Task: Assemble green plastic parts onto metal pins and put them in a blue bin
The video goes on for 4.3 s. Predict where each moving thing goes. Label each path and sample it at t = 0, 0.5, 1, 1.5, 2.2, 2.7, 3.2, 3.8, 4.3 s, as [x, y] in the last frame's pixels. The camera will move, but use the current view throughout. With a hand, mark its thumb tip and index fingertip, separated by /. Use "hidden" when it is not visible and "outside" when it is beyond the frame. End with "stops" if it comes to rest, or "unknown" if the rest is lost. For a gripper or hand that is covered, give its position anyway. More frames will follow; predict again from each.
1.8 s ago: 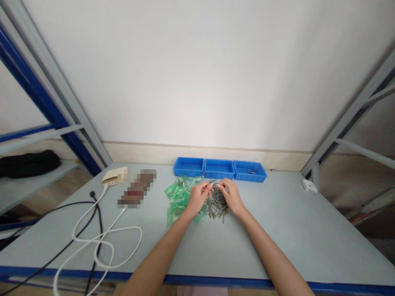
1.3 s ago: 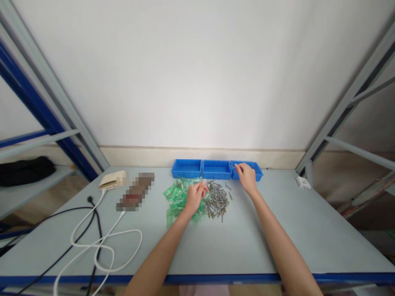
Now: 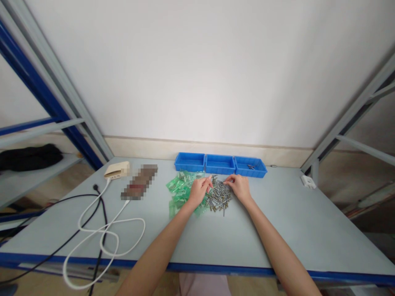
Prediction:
small white plastic part: [211, 177] [214, 181] [214, 178] [214, 180] [209, 176] [210, 178] [219, 186] [217, 184] [216, 181]
metal pin: hidden hidden hidden hidden hidden [222, 195] [227, 183] [223, 183] [220, 183]
left hand: [211, 177]/[212, 189] [215, 181]/[213, 189] [214, 180]/[212, 188] [215, 181]/[211, 189] [210, 175]/[209, 186] [211, 177]/[210, 188] [220, 188]/[220, 188] [219, 184]/[217, 190] [215, 181]/[215, 185]
right hand: [226, 180]/[225, 182] [221, 179]/[222, 186] [221, 179]/[222, 189] [221, 180]/[220, 187] [247, 161]/[251, 165] [222, 196]/[223, 196] [228, 183]/[228, 185] [226, 183]/[226, 186] [223, 184]/[223, 188]

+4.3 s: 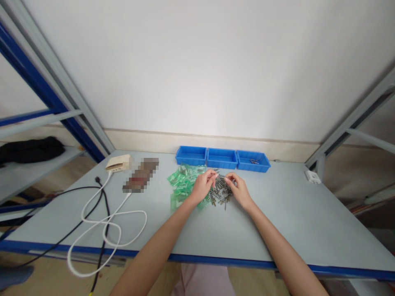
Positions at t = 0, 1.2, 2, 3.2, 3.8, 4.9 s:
metal pin: [222, 177] [224, 179] [250, 160] hidden hidden hidden
metal pin: hidden hidden hidden [222, 178] [223, 177] [230, 168]
right hand: [225, 178]/[225, 182] [226, 178]/[225, 186] [248, 160]/[249, 156] [224, 179]/[223, 179] [224, 177]/[225, 185] [231, 166]/[231, 175]

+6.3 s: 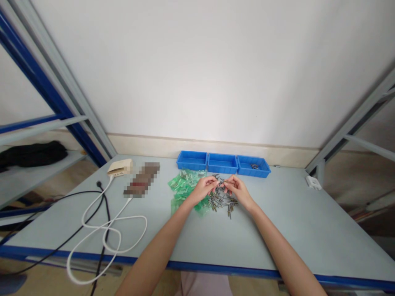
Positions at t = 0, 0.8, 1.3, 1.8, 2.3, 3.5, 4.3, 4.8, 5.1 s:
small white plastic part: [218, 183] [219, 182] [218, 181] [212, 178] [212, 179] [217, 181] [216, 171] stops
metal pin: hidden hidden hidden hidden [234, 199] [224, 184] [219, 171] stops
left hand: [221, 183]/[219, 188] [219, 181]/[217, 186] [219, 181]/[215, 189] [213, 177]/[213, 186] [213, 179]/[212, 187] [218, 183]/[217, 184] [218, 171]/[216, 176] [217, 172]/[215, 177] [216, 171]/[214, 180]
right hand: [224, 184]/[228, 184] [224, 183]/[223, 187] [223, 184]/[224, 194] [248, 165]/[250, 159] [235, 200]/[234, 200] [226, 185]/[225, 188] [222, 170]/[219, 174] [221, 172]/[220, 177] [224, 170]/[222, 176]

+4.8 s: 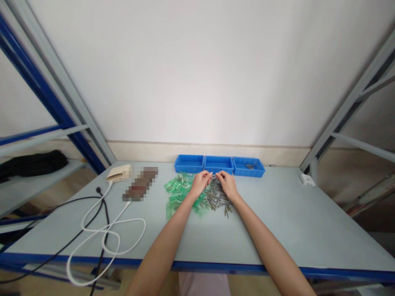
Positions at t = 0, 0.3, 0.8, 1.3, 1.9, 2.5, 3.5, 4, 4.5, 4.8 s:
metal pin: hidden hidden hidden hidden hidden hidden [211, 195] [212, 188] [218, 177] [217, 175]
right hand: [217, 173]/[216, 178] [219, 171]/[218, 177] [225, 173]/[224, 174] [217, 177]/[219, 179] [219, 170]/[220, 176] [219, 171]/[218, 174] [211, 195]/[212, 195] [213, 188]/[214, 189] [217, 177]/[220, 182] [219, 173]/[221, 180]

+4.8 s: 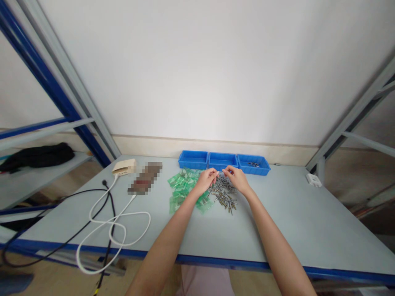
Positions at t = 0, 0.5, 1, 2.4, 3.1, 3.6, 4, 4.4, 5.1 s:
metal pin: hidden hidden hidden [225, 184] [223, 172] [223, 172] [221, 173] [222, 173] [248, 165]
right hand: [223, 170]/[225, 177] [224, 172]/[222, 173] [222, 170]/[221, 175] [224, 183]/[226, 186] [224, 170]/[225, 176] [224, 171]/[225, 175] [223, 173]/[224, 177] [223, 172]/[225, 178] [248, 166]/[250, 165]

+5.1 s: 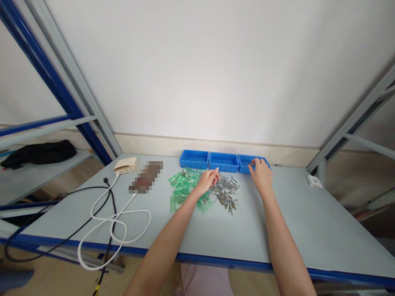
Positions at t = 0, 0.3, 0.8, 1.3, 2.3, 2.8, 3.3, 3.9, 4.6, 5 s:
metal pin: hidden hidden [233, 187] [233, 183] [224, 172] [224, 172] [226, 171] hidden hidden hidden
left hand: [218, 169]/[219, 181] [219, 169]/[219, 181] [219, 169]/[219, 181] [220, 171]/[219, 181] [222, 171]/[220, 178] [221, 171]/[220, 177] [221, 170]/[218, 180] [219, 169]/[218, 180] [224, 176]/[223, 181] [224, 174]/[222, 181]
right hand: [249, 167]/[251, 165] [236, 186]/[234, 185] [235, 189]/[234, 188] [233, 184]/[233, 185] [225, 173]/[227, 179] [225, 171]/[226, 176] [227, 169]/[229, 178] [241, 182]/[239, 179] [227, 178]/[227, 179] [227, 176]/[227, 178]

